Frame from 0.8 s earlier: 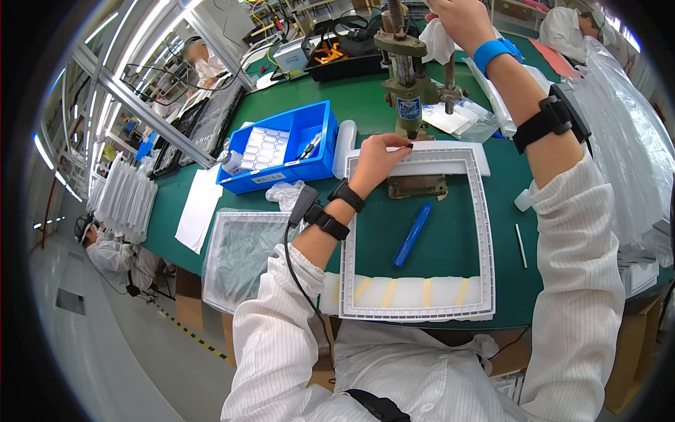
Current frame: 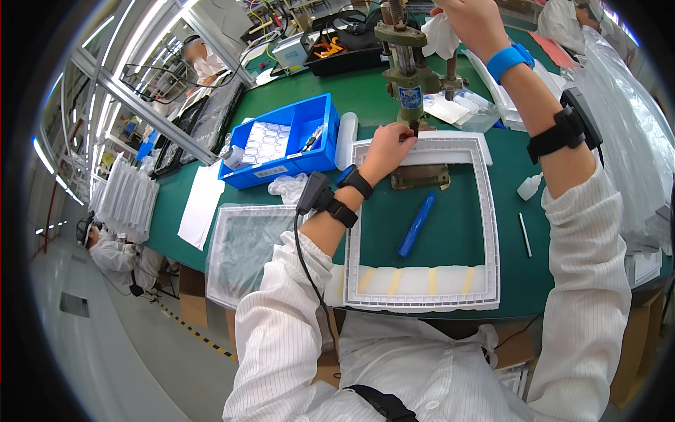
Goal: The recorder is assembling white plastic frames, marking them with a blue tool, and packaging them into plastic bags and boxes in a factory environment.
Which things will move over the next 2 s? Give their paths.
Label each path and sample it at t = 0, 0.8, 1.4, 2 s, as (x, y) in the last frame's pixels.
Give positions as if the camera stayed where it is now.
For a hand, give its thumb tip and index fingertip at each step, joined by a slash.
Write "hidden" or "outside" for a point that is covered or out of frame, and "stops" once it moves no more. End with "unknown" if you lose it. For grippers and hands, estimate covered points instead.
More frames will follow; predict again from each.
white-wrapped press lever: (443, 28) (478, 107) (477, 91) (478, 93)
right hand: outside (481, 107)/(482, 98) (483, 79)/(478, 72) (483, 85)/(478, 80)

